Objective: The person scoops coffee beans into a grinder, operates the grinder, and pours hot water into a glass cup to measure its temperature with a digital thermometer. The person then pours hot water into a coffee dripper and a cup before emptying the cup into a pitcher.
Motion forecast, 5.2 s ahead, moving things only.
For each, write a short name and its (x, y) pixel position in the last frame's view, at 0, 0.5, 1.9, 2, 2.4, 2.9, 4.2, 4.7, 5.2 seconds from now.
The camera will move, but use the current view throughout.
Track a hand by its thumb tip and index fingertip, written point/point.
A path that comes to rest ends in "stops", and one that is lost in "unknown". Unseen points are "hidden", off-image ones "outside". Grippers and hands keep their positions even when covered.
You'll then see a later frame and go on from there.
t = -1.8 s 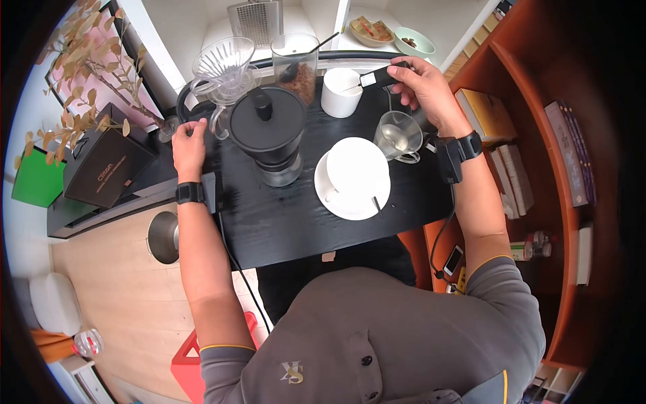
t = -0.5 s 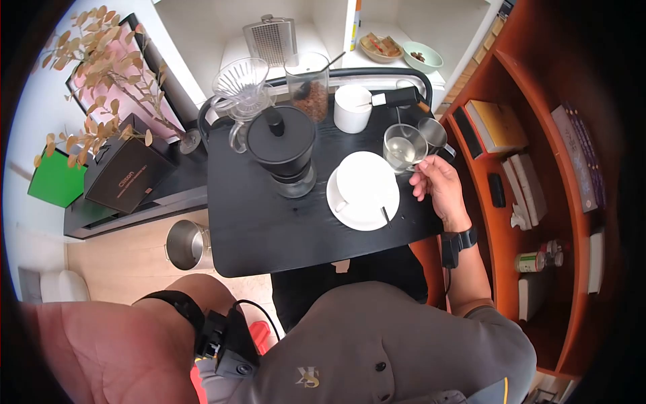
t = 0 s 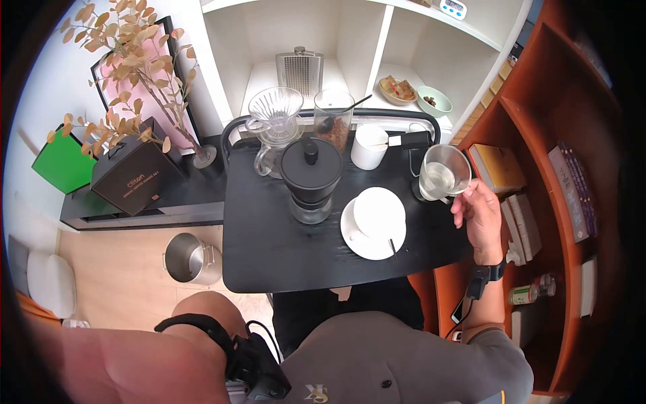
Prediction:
clear glass cup with handle: (443, 173) (392, 102) (307, 73) (307, 73) (304, 70) (299, 67) (333, 39) (464, 180) (433, 201)
right hand: (468, 185)/(460, 195) (428, 107)/(424, 122) (328, 65)/(334, 77) (327, 65)/(334, 78) (323, 62)/(334, 72) (315, 61)/(328, 62) (365, 36)/(368, 50) (486, 187)/(480, 198) (447, 211)/(442, 219)

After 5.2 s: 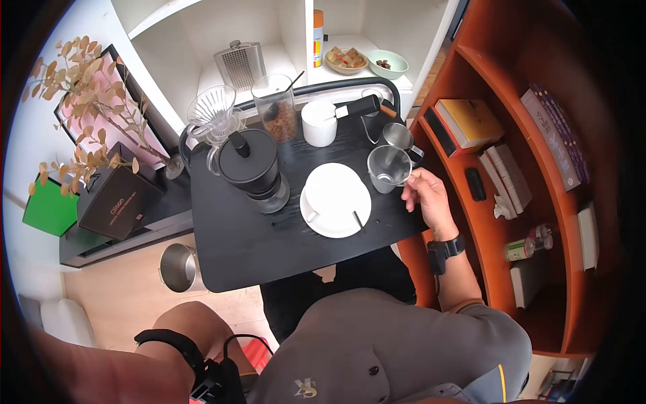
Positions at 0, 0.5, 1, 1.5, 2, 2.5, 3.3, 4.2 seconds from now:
clear glass cup with handle: (389, 168) (376, 157) stops
right hand: (411, 176)/(406, 185) (399, 168)/(394, 171) (443, 152)/(448, 143) unknown

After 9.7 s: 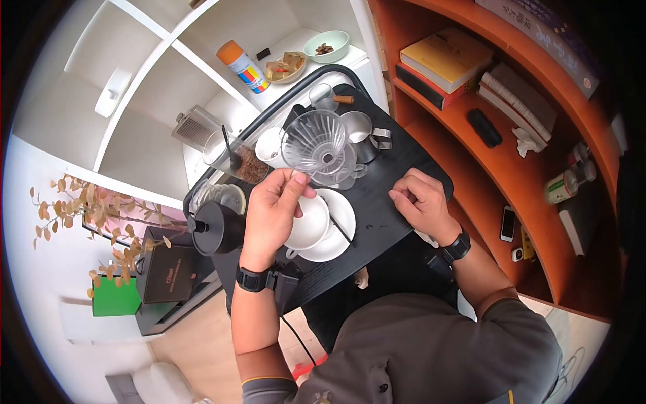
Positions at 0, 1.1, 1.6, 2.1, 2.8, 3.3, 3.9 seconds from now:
black manual coffee grinder: (220, 228) (220, 228) (236, 203) (245, 175) stops
glass coffee pitcher: (224, 199) (224, 199) (224, 199) (224, 199) (225, 199) (223, 200) (189, 202)
left hand: (303, 175)/(307, 185) (223, 258)/(201, 245) (266, 226)/(244, 211) (266, 205)/(246, 192) (201, 222)/(206, 226) (203, 221)/(212, 233) (176, 238)/(191, 246)

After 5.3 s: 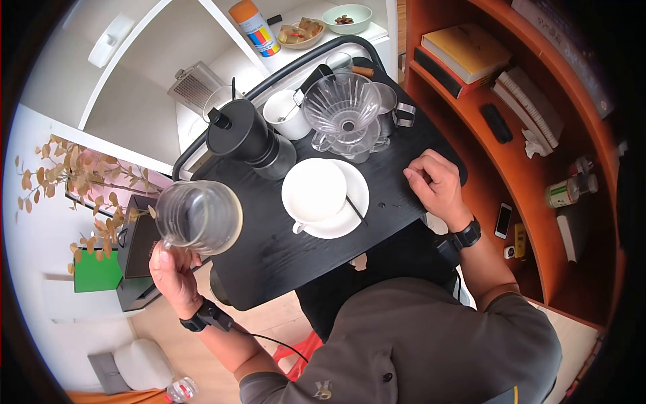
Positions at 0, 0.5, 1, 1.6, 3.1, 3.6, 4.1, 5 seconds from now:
glass coffee pitcher: (200, 216) (239, 217) (142, 215) (192, 216) (259, 192) (255, 176) (253, 168) (195, 216)
left hand: (158, 251)/(175, 264) (192, 236)/(194, 252) (114, 271)/(142, 278) (140, 261)/(165, 273) (267, 212)/(225, 224) (261, 204)/(219, 218) (271, 208)/(225, 225) (155, 235)/(168, 260)

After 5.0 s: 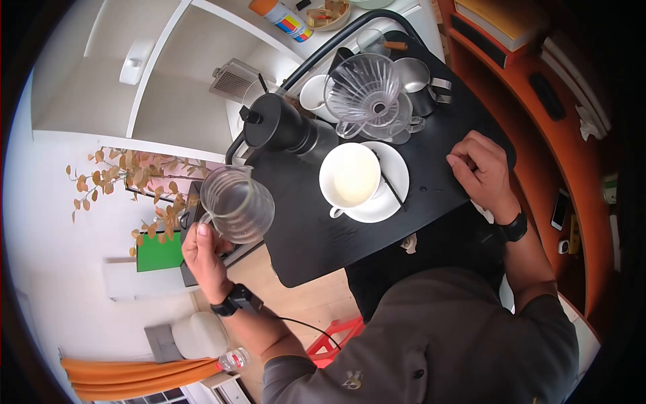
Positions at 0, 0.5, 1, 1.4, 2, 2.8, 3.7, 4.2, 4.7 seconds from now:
clear ribbed coffee dripper: (362, 91) (362, 91) (362, 91) (362, 91) (353, 86) (218, 150) stops
glass coffee pitcher: (237, 204) (252, 163) (257, 154) (249, 162) stops
white cup with saucer and spoon: (361, 180) (361, 180) (361, 180) (361, 180) (361, 180) (361, 180) (361, 180) (361, 180) (345, 192)
left hand: (199, 224)/(213, 244) (221, 182)/(237, 196) (230, 178)/(238, 177) (272, 159)/(265, 144) (335, 124)/(327, 123) (205, 166)/(211, 170) (262, 197)/(252, 186) (348, 213)/(323, 169) (326, 208)/(310, 172)

